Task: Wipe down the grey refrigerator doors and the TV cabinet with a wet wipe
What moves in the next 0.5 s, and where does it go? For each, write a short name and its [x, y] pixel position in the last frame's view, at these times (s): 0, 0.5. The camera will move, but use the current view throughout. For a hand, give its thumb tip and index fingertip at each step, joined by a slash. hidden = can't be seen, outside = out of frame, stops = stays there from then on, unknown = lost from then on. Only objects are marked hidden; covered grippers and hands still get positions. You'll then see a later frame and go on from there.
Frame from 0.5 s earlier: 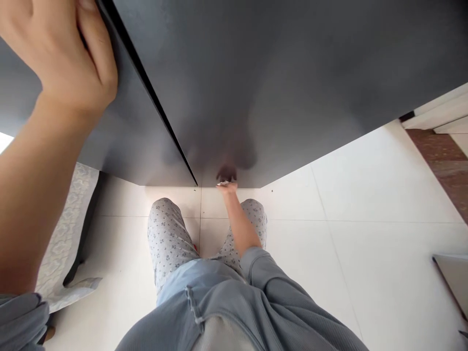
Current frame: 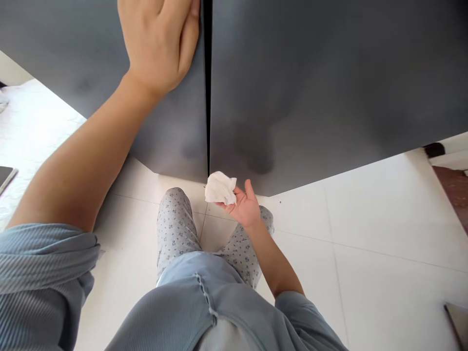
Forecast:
white wet wipe: [220, 188] [230, 175]
right hand: [244, 180]/[224, 181] [241, 170]/[230, 163]

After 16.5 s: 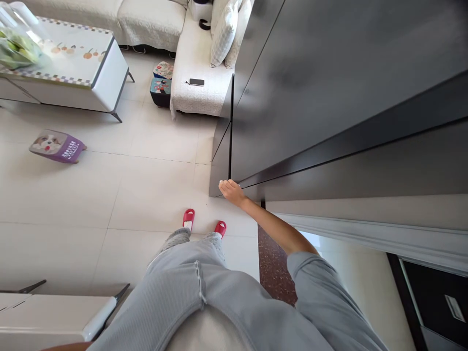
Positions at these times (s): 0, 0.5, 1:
white wet wipe: [223, 182] [229, 189] [231, 209]
right hand: [225, 188]/[218, 184] [212, 199]/[214, 195] [235, 190]/[227, 182]

